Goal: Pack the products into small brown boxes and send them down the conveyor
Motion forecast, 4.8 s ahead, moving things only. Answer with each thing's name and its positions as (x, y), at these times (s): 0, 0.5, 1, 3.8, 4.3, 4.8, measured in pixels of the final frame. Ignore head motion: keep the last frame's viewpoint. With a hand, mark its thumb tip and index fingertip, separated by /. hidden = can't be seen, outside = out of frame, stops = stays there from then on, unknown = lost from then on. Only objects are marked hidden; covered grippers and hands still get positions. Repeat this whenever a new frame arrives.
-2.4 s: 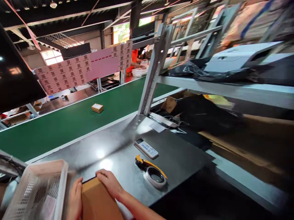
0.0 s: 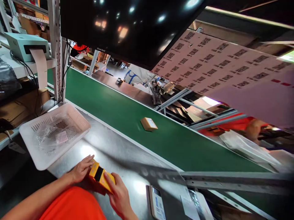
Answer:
yellow tape dispenser: (102, 178) (103, 178) (103, 178) (105, 181) outside (120, 202)
left hand: (90, 167)/(96, 164) (96, 162)/(95, 169) unknown
right hand: (112, 189)/(103, 172) (112, 189)/(105, 174) (110, 192)/(104, 173) (110, 194)/(104, 178) outside/(132, 219) (115, 210)/(109, 193)

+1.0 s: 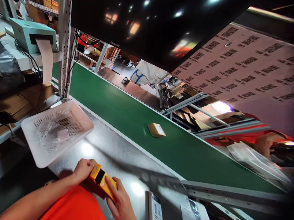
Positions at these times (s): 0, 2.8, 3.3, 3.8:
yellow tape dispenser: (103, 181) (106, 186) outside (119, 207)
right hand: (110, 196)/(105, 176) (110, 199)/(105, 181) outside (113, 213)/(108, 196)

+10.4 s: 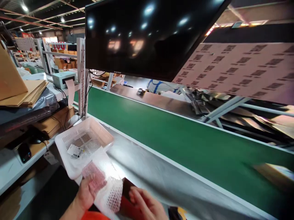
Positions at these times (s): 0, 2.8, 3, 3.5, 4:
pink product in bubble wrap: (101, 182) outside (138, 211) (132, 207) (129, 208)
left hand: (96, 174)/(96, 171) (126, 208)/(128, 195) (124, 204)/(122, 188) (121, 194)/(116, 182) (117, 189)/(116, 192)

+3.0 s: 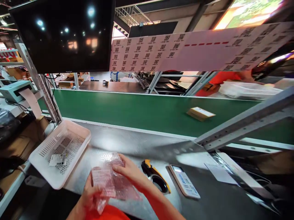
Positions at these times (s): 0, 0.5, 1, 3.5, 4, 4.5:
pink product in bubble wrap: (112, 182) (109, 181) (106, 183) (107, 177) (104, 171) (107, 170)
left hand: (101, 183)/(101, 170) (99, 176)/(96, 169) (93, 173)/(95, 177) (82, 152)/(84, 154) (98, 161)/(94, 159) (97, 157)/(95, 159)
right hand: (111, 166)/(110, 161) (109, 167)/(102, 151) (112, 177)/(111, 182) (126, 179)/(115, 170) (114, 197)/(102, 164) (115, 176)/(108, 159)

